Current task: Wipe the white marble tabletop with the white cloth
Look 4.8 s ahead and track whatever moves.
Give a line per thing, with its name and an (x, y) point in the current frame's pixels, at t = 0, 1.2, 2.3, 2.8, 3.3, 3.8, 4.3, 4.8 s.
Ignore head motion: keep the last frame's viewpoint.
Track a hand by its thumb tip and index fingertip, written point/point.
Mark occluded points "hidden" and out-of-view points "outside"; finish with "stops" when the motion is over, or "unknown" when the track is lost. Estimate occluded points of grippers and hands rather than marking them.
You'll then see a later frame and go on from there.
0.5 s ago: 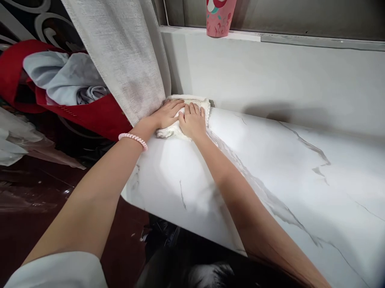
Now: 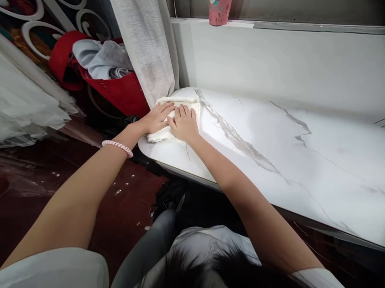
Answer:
white cloth: (174, 120) (212, 106) (223, 121) (239, 171) (252, 150) (268, 114) (271, 124) (284, 171)
left hand: (173, 120)/(177, 108) (210, 103)/(212, 95) (223, 119)/(224, 109) (245, 170)/(244, 149) (260, 148)/(257, 130) (275, 109)/(275, 99) (276, 122)/(274, 110) (293, 171)/(290, 151)
right hand: (168, 117)/(176, 107) (213, 100)/(214, 93) (225, 116)/(225, 107) (245, 170)/(242, 149) (256, 141)/(258, 129) (275, 105)/(272, 100) (277, 119)/(275, 109) (292, 168)/(292, 150)

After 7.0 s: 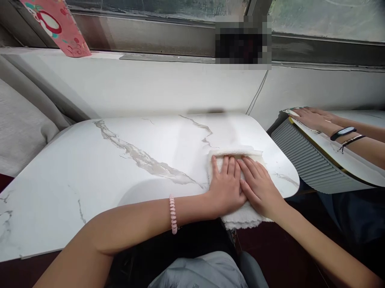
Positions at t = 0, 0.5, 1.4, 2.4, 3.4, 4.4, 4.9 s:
white cloth: (240, 186) (228, 137) (244, 154) (247, 130) (251, 176) (206, 125) (202, 133)
left hand: (246, 184)/(239, 162) (235, 133)/(228, 123) (251, 152)/(243, 137) (253, 126)/(247, 119) (257, 175)/(250, 156) (210, 120)/(209, 113) (203, 131)/(201, 121)
right hand: (241, 180)/(237, 161) (231, 127)/(226, 123) (247, 146)/(241, 136) (249, 123)/(244, 119) (253, 169)/(247, 155) (210, 117)/(207, 113) (203, 127)/(202, 120)

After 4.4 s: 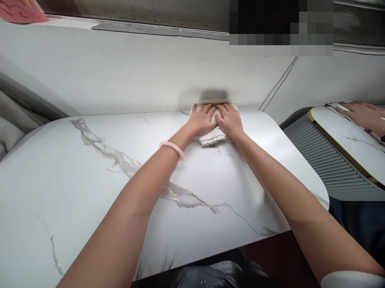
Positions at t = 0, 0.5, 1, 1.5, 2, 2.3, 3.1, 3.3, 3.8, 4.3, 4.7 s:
white cloth: (214, 124) (209, 134) (192, 203) (177, 193) (165, 130) (164, 125) (136, 196) (117, 241) (109, 190) (112, 130) (107, 134)
left hand: (219, 118)/(217, 109) (213, 133)/(208, 119) (197, 204)/(192, 173) (177, 192)/(177, 165) (164, 125)/(164, 112) (162, 119)/(165, 108) (135, 197)/(134, 170) (118, 237)/(119, 198) (109, 188)/(108, 163) (110, 128)/(111, 114) (102, 132)/(102, 118)
right hand: (219, 114)/(215, 108) (212, 128)/(209, 118) (195, 197)/(193, 171) (175, 186)/(173, 162) (165, 120)/(162, 114) (166, 114)/(163, 112) (130, 193)/(133, 166) (106, 240)/(111, 199) (101, 182)/(102, 161) (108, 121)/(106, 114) (101, 126)/(100, 117)

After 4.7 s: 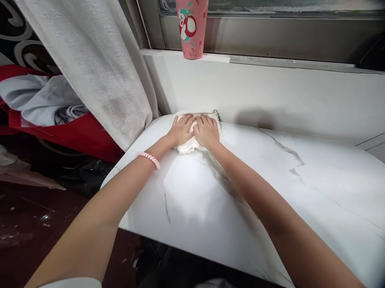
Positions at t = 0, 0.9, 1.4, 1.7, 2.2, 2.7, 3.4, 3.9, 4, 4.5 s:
white cloth: (196, 132) (147, 202) (165, 141) (180, 125) (181, 128) (190, 171) (227, 173) (231, 136) (231, 136) (241, 156)
left hand: (195, 131)/(196, 120) (144, 200)/(152, 173) (163, 137)/(168, 126) (178, 121)/(182, 114) (180, 126)/(181, 117) (188, 167)/(188, 151) (229, 170)/(226, 152) (230, 132)/(231, 122) (230, 131)/(231, 122) (242, 155)/(240, 140)
right hand: (198, 126)/(196, 119) (137, 203)/(149, 175) (157, 136)/(167, 126) (175, 118)/(181, 113) (176, 125)/(181, 117) (184, 170)/(188, 152) (227, 172)/(227, 153) (232, 131)/(231, 122) (232, 131)/(231, 122) (242, 155)/(242, 142)

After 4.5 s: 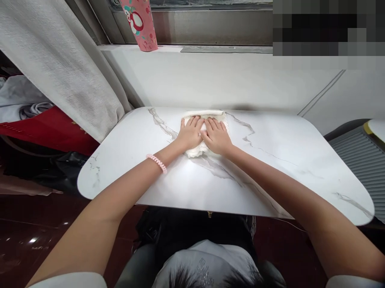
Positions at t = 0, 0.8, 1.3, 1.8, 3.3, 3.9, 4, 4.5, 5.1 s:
white cloth: (205, 134) (234, 177) (243, 130) (244, 122) (270, 152) (265, 122) (266, 122) (297, 152) (325, 195)
left hand: (204, 132)/(204, 121) (237, 173)/(236, 154) (244, 125)/(244, 117) (248, 118)/(246, 112) (277, 147)/(274, 135) (273, 116)/(271, 111) (274, 116)/(271, 111) (305, 146)/(297, 134) (337, 196)/(325, 171)
right hand: (202, 131)/(204, 121) (235, 168)/(235, 157) (244, 123)/(242, 119) (247, 116)/(244, 113) (276, 143)/(273, 138) (272, 114)/(268, 112) (273, 114)/(268, 113) (303, 142)/(296, 138) (331, 187)/(322, 175)

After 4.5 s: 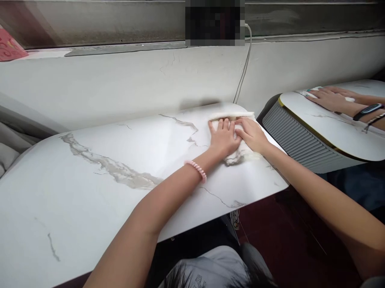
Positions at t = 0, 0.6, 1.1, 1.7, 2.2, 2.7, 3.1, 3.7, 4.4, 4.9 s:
white cloth: (236, 139) (259, 173) (246, 135) (231, 114) (232, 117) (238, 135) (239, 167) (200, 150) (188, 122) (180, 153)
left hand: (239, 133)/(232, 122) (266, 171)/(256, 150) (250, 130)/(245, 120) (236, 107)/(232, 102) (236, 111)/(231, 105) (243, 130)/(236, 120) (242, 162)/(234, 144) (203, 143)/(200, 131) (190, 115)/(189, 109) (181, 147)/(180, 135)
right hand: (235, 129)/(231, 126) (260, 165)/(255, 156) (247, 127)/(243, 123) (234, 105)/(230, 104) (234, 106)/(230, 107) (239, 126)/(235, 124) (236, 160)/(233, 150) (200, 139)/(198, 135) (190, 113)/(187, 111) (180, 144)/(178, 138)

